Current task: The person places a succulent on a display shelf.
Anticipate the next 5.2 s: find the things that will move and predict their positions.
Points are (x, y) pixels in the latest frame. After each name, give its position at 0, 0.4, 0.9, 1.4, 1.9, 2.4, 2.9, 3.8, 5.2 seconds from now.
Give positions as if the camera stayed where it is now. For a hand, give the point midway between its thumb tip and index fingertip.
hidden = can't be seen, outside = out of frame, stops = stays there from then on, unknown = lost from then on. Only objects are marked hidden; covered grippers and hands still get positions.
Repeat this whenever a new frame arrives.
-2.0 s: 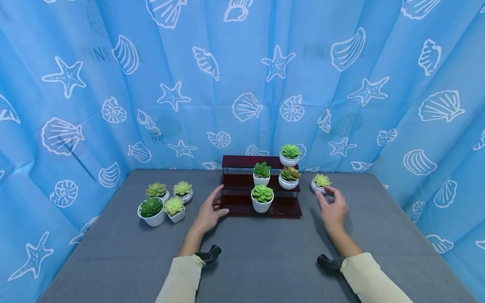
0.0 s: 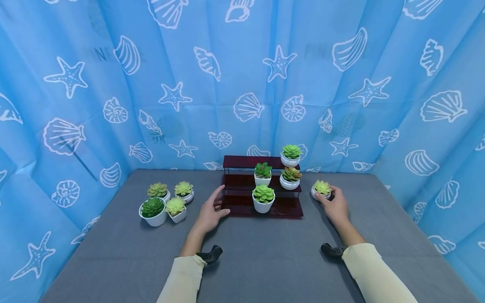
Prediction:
yellow-green succulent in round white pot: (321, 190) (317, 198) (308, 202) (296, 203) (291, 202) stops
right hand: (329, 191) (325, 198) (315, 202) (303, 203) (298, 202) stops

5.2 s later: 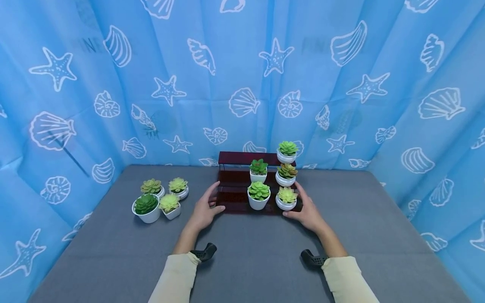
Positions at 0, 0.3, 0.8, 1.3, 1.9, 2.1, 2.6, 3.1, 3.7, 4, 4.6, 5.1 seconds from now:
dark green succulent in large white pot: (147, 208) (147, 208) (147, 208) (147, 208) (147, 208) (147, 208) (146, 207) (138, 206) (160, 197) (183, 198) (214, 202) (225, 198)
left hand: (227, 194) (227, 194) (223, 200) (196, 208) (151, 201) (148, 203) (149, 205) (140, 202) (163, 191) (188, 194) (219, 197) (230, 194)

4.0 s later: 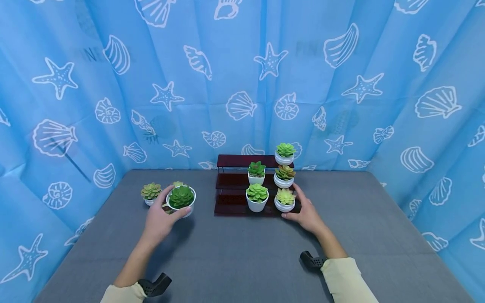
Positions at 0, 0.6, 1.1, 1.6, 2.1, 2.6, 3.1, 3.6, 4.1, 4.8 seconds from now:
dark green succulent in large white pot: (181, 200) (212, 204) (223, 200) (226, 197) stops
left hand: (186, 196) (217, 200) (228, 196) (230, 194) (227, 195) (214, 196) (181, 202) (167, 208) (169, 212) (173, 212)

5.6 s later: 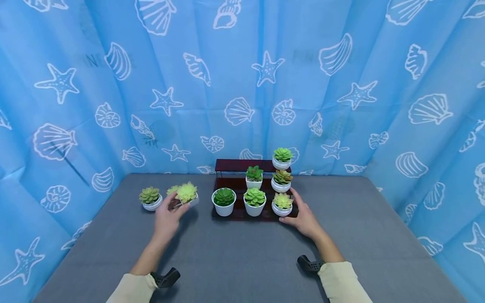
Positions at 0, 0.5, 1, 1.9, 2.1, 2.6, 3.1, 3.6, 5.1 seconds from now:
pale green succulent in square white pot: (188, 195) (193, 186) (208, 178) (223, 176) (224, 176) stops
left hand: (187, 198) (193, 187) (208, 177) (222, 177) (223, 178) (223, 179) (207, 189) (192, 202) (180, 196)

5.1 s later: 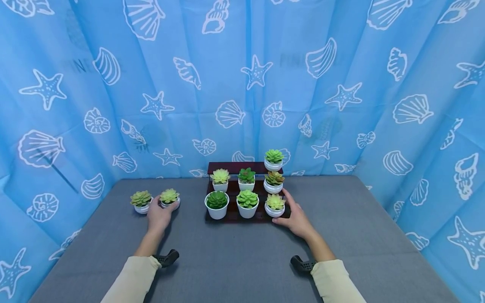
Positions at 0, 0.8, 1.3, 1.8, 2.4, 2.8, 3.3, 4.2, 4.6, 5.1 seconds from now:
light green succulent in round white pot: (170, 199) (180, 194) (186, 177) (201, 165) (203, 162) (211, 161) (216, 159) (230, 159) (238, 159) (243, 159)
left hand: (173, 200) (182, 193) (189, 176) (204, 164) (207, 161) (213, 160) (217, 158) (231, 159) (239, 160) (241, 162)

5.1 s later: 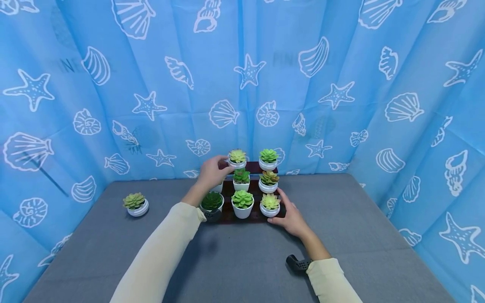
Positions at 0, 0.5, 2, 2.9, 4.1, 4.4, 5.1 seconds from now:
olive green succulent in round white pot: (136, 204) (136, 204) (136, 204) (136, 204) (146, 201) (154, 197) (168, 178)
left hand: (236, 162) (214, 164) (155, 210) (131, 212) (151, 205) (158, 200) (174, 180)

